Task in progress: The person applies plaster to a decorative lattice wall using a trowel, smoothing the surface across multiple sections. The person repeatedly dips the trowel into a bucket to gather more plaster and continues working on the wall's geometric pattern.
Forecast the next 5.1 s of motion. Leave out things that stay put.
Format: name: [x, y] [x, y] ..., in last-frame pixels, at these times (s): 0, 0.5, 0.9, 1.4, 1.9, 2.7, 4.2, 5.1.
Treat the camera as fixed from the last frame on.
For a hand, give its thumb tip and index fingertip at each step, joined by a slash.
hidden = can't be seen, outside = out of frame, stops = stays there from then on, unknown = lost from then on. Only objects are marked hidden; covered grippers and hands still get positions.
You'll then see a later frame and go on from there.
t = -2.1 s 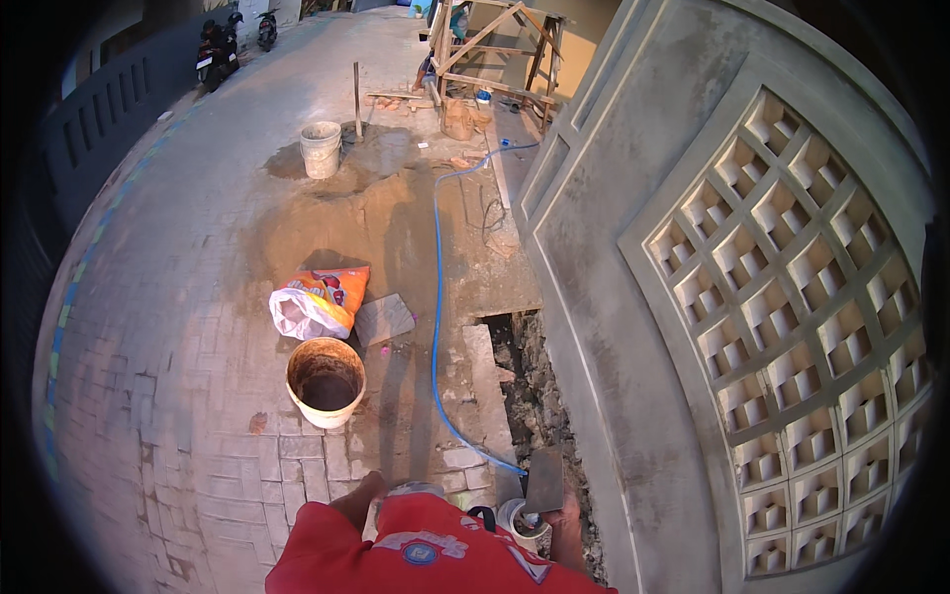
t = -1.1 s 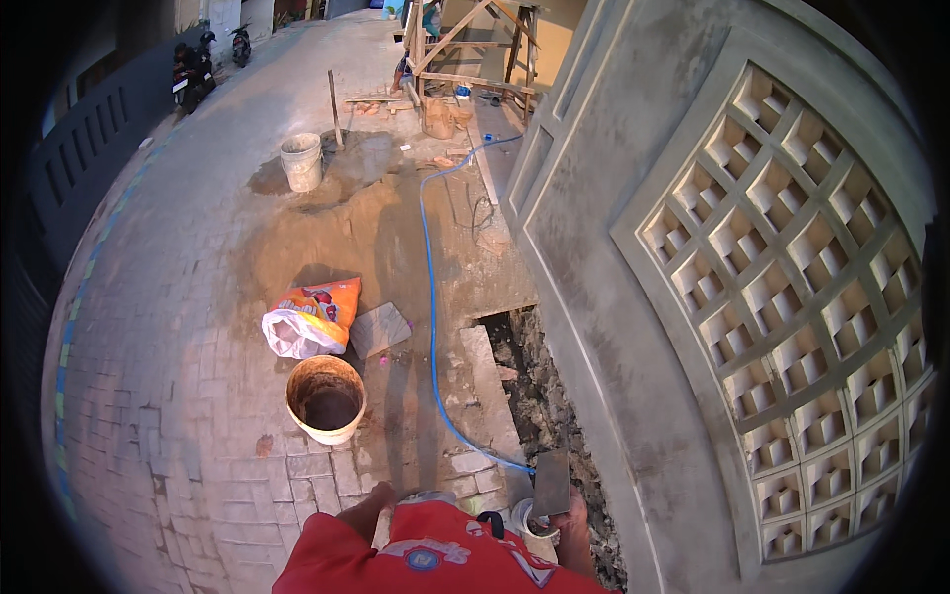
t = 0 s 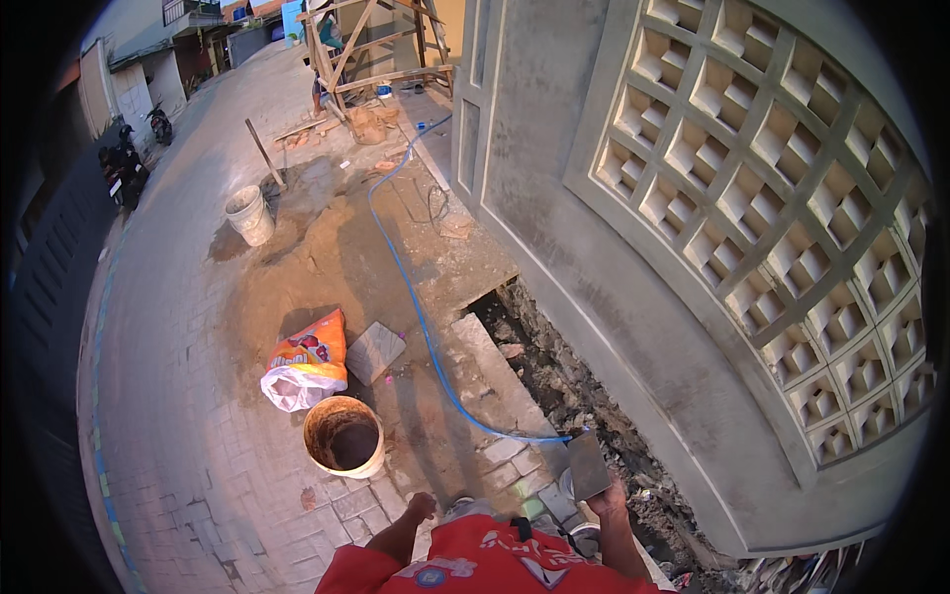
rectangular steel plastering trowel: [588, 466] [697, 441] [758, 373] [761, 347] [752, 347] [746, 365] [720, 427] [567, 488]
left hand: [427, 515]/[426, 513] [427, 496]/[428, 492] [459, 491]/[458, 491] [460, 508]/[457, 507] [465, 507]/[463, 505] [463, 505]/[460, 502] [461, 439]/[462, 442] [495, 491]/[497, 477]
right hand: [601, 465]/[589, 460] [711, 451]/[708, 440] [766, 380]/[763, 372] [768, 352]/[769, 350] [758, 352]/[760, 351] [755, 370]/[756, 367] [728, 439]/[725, 429] [572, 485]/[571, 487]

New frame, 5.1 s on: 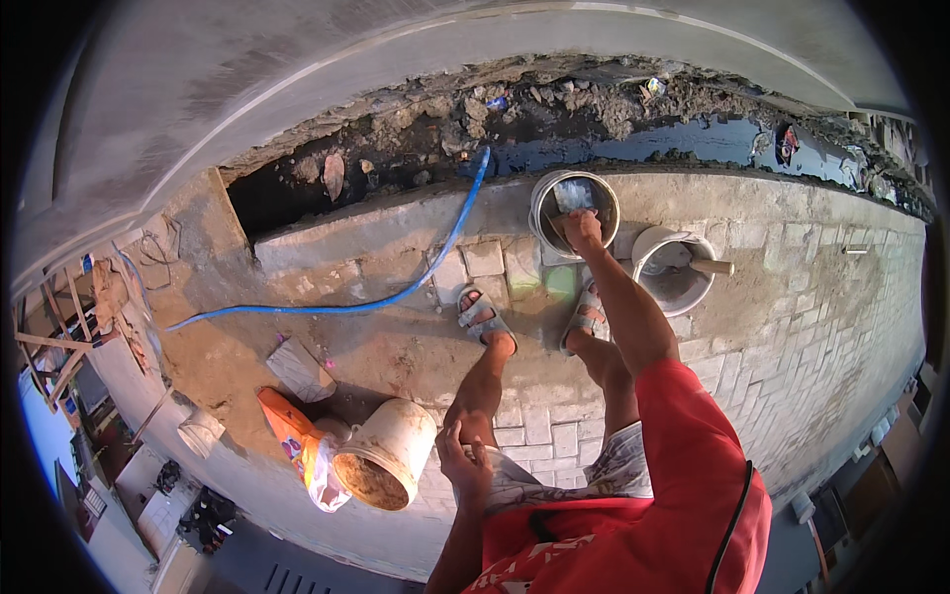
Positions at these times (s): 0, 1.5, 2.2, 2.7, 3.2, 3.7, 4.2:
rectangular steel plastering trowel: [568, 227] [641, 275] [678, 308] [705, 284] [705, 143] hidden hidden
left hand: [477, 438]/[459, 423] [477, 418]/[451, 402] [479, 414]/[465, 391] [437, 395]/[420, 370] [150, 337]/[127, 298] unknown
right hand: [568, 218]/[571, 217] [655, 271]/[650, 265] [691, 319]/[680, 306] [738, 317]/[721, 287] [766, 207]/[721, 119] unknown

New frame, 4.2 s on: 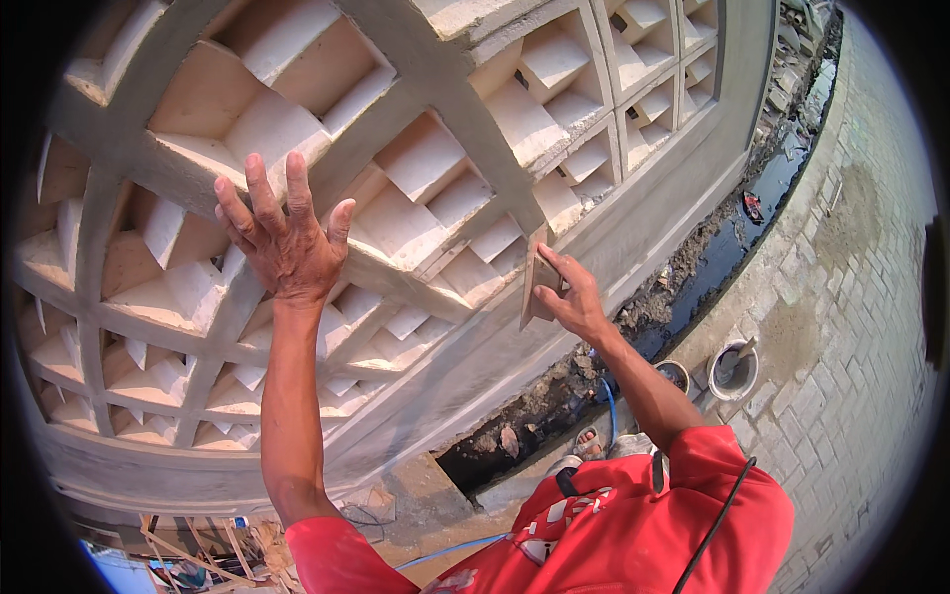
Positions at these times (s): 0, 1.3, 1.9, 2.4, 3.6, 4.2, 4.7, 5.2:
rectangular steel plastering trowel: [536, 276] [525, 258] [521, 266] [505, 289] [511, 296] [528, 267] [512, 250] [492, 286]
right hand: [541, 291]/[542, 246] [529, 268]/[537, 232] [527, 273]/[541, 242] [515, 288]/[527, 254] [521, 292]/[532, 259] [534, 269]/[543, 231] [517, 259]/[528, 226] [508, 285]/[508, 249]

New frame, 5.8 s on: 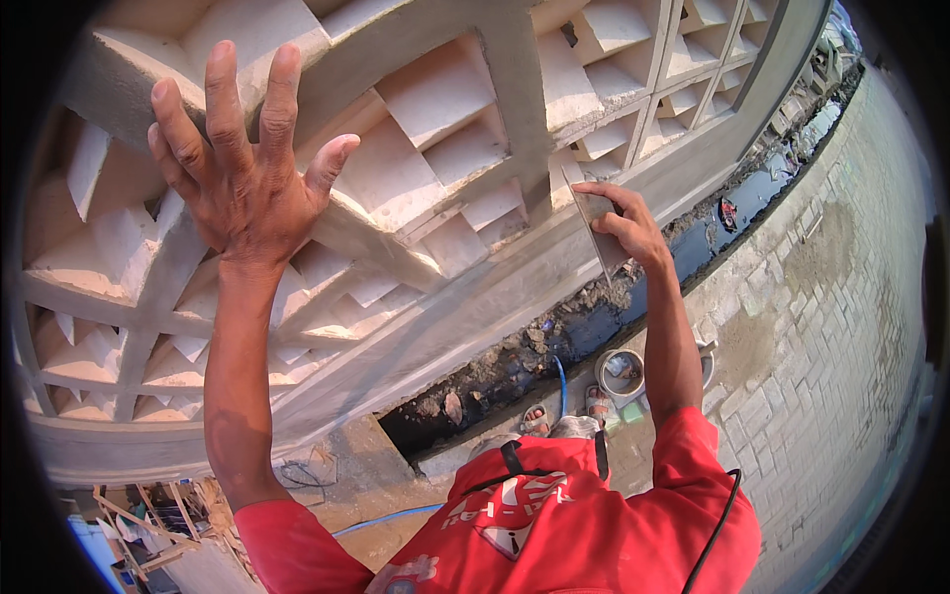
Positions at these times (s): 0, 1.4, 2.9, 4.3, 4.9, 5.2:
rectangular steel plastering trowel: [597, 227] [498, 263] [472, 241] [547, 233] [522, 219] [515, 255]
right hand: [604, 227]/[577, 191] [510, 260]/[522, 225] [493, 238]/[514, 196] [554, 245]/[564, 202] [526, 235]/[541, 195] [520, 263]/[536, 228]

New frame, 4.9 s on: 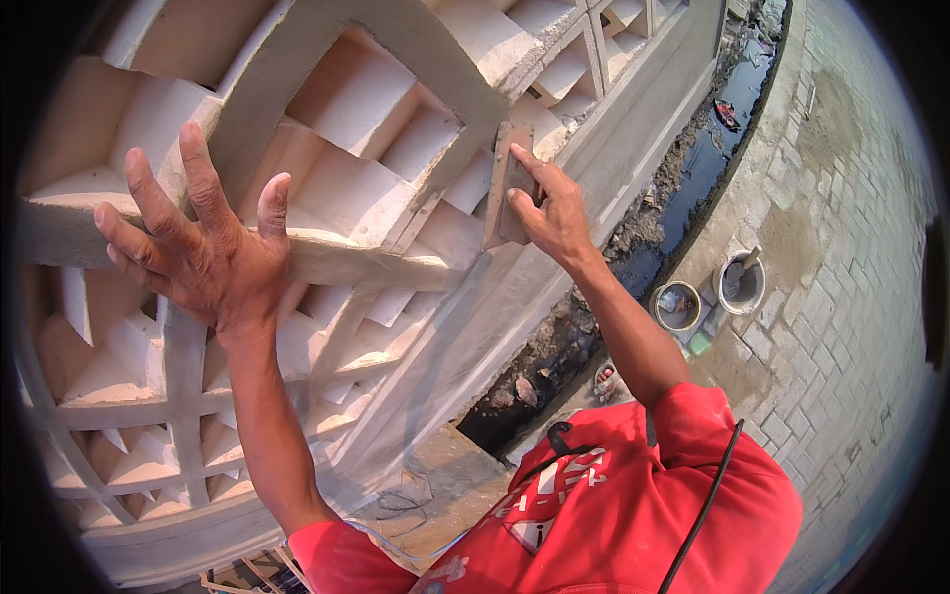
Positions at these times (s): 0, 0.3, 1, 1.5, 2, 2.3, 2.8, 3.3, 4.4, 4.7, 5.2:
rectangular steel plastering trowel: [508, 187] [517, 226] [503, 255] [511, 260] [545, 219] [560, 244] [574, 241] [561, 217] [495, 295] [502, 347] [607, 332]
right hand: [518, 202]/[517, 156] [525, 232]/[528, 191] [517, 252]/[518, 213] [527, 253]/[526, 216] [560, 221]/[552, 184] [573, 236]/[554, 206] [589, 235]/[567, 222] [577, 217]/[569, 185] [506, 292]/[498, 264] [514, 340]/[490, 316] [621, 323]/[605, 311]

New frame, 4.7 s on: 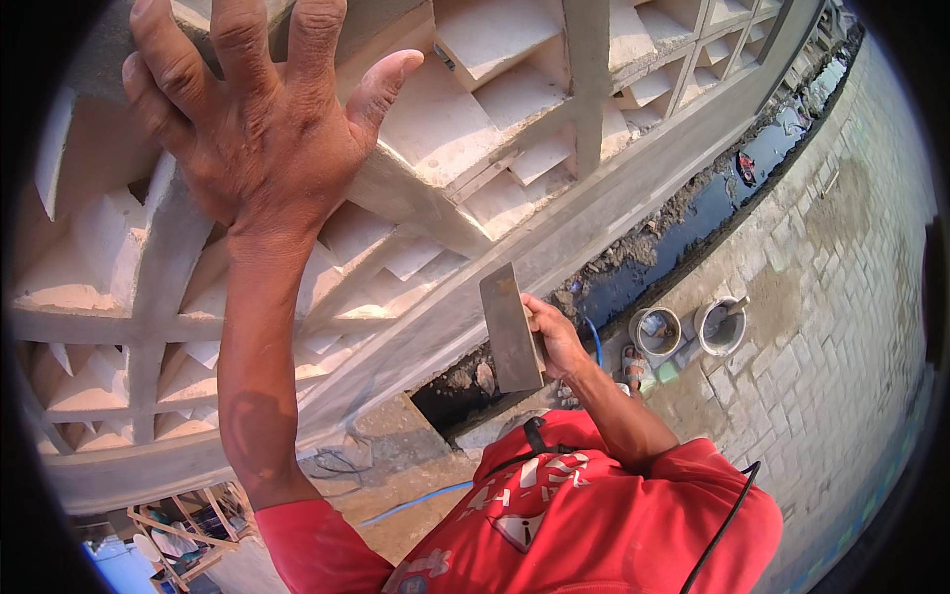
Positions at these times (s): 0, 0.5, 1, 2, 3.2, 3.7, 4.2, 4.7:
rectangular steel plastering trowel: [511, 328] [609, 338] [694, 391] [706, 351] [702, 338] [720, 342] [706, 352] [594, 270]
left hand: [376, 45]/outside [409, 56]/outside [556, 299]/[480, 201] [596, 417]/[585, 408] [593, 403]/[583, 394] [592, 399]/[584, 389] [593, 385]/[591, 372] [405, 156]/[383, 49]
right hand: [525, 324]/[504, 294] [625, 333]/[611, 317] [706, 385]/[701, 383] [714, 344]/[712, 344] [711, 333]/[708, 332] [730, 340]/[725, 339] [722, 347]/[705, 339] [613, 274]/[600, 235]

